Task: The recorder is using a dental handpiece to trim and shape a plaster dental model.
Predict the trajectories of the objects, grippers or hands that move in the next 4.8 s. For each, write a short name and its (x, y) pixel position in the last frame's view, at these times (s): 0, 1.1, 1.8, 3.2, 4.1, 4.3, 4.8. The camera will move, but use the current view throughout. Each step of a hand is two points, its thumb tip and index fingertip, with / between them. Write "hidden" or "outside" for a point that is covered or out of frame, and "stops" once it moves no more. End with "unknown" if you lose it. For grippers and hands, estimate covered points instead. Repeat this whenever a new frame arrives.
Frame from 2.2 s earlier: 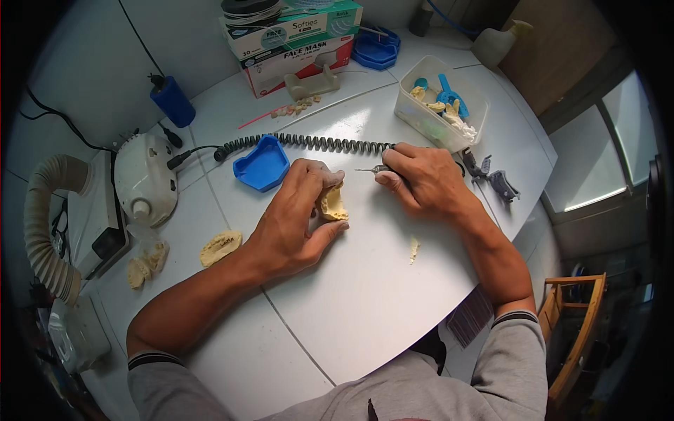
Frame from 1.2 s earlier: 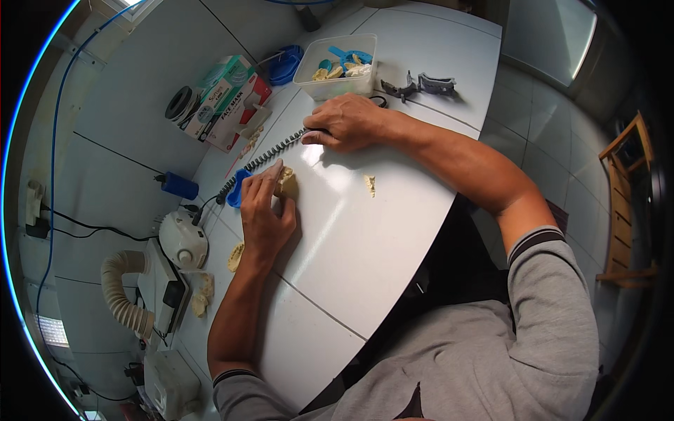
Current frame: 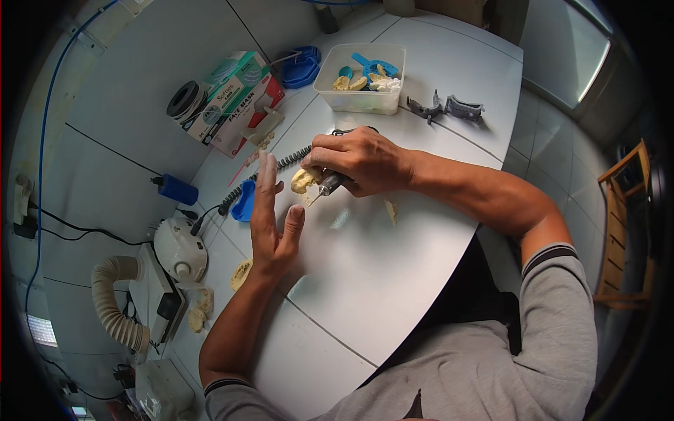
yellow plaster dental model: (305, 179) (303, 190) (311, 210) (306, 204) (309, 211) (312, 213) (314, 213)
dental handpiece with coiled cord: (333, 183) (319, 160) (350, 175) (351, 183) (341, 183) (340, 180) (350, 187)
left hand: (302, 204)/(268, 159) (309, 210)/(284, 170) (318, 230)/(307, 187) (323, 225)/(296, 184) (331, 231)/(304, 192) (333, 236)/(308, 198) (339, 239)/(309, 197)
right hand: (328, 175)/(310, 165) (310, 182)/(278, 163) (349, 187)/(348, 172) (347, 202)/(353, 178) (340, 200)/(331, 181) (339, 199)/(327, 180) (339, 221)/(353, 183)

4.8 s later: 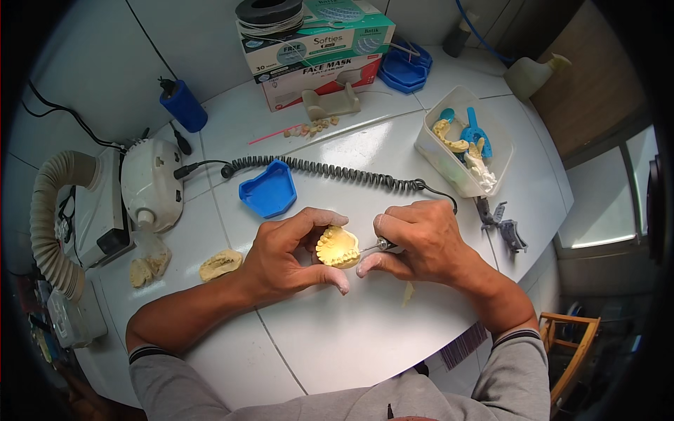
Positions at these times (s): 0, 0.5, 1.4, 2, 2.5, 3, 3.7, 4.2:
left hand: (348, 290)/(340, 224) (350, 284)/(337, 223) (352, 277)/(336, 226) (351, 275)/(337, 226) (351, 274)/(336, 225) (351, 276)/(335, 225) (351, 276)/(336, 223) (345, 275)/(335, 222)

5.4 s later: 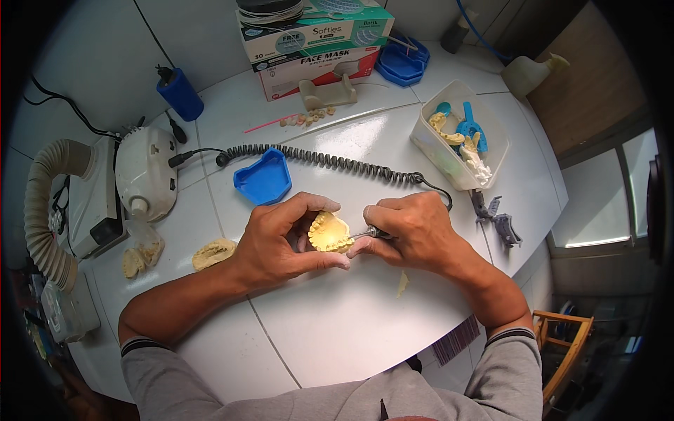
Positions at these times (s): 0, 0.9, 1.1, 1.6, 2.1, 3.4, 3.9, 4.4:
left hand: (344, 267)/(332, 210) (345, 269)/(333, 209) (344, 269)/(333, 209) (344, 265)/(329, 207) (345, 264)/(342, 200) (343, 263)/(338, 211) (340, 265)/(336, 207) (342, 265)/(334, 206)

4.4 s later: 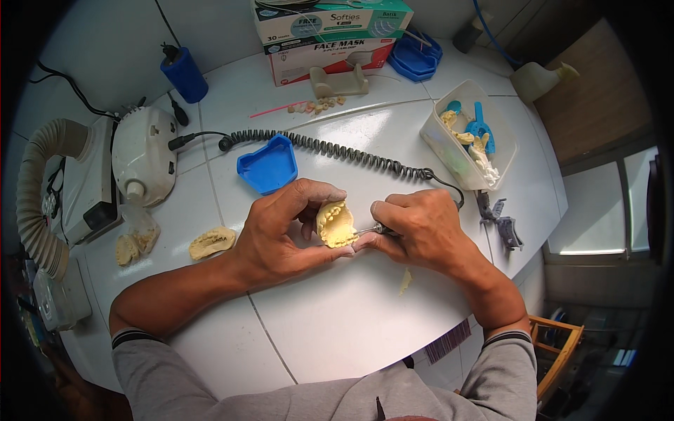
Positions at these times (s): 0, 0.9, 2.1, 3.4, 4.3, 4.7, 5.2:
left hand: (345, 259)/(341, 198) (344, 259)/(346, 199) (349, 256)/(345, 199) (343, 258)/(344, 206) (353, 253)/(352, 204) (352, 253)/(356, 202) (352, 253)/(360, 205)

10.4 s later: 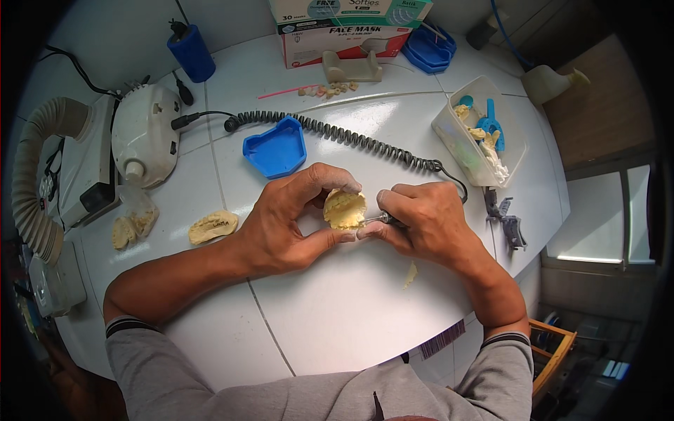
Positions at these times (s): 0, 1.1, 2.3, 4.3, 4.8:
left hand: (351, 237)/(357, 191) (351, 239)/(347, 192) (347, 236)/(347, 189) (346, 232)/(345, 177) (349, 235)/(345, 177)

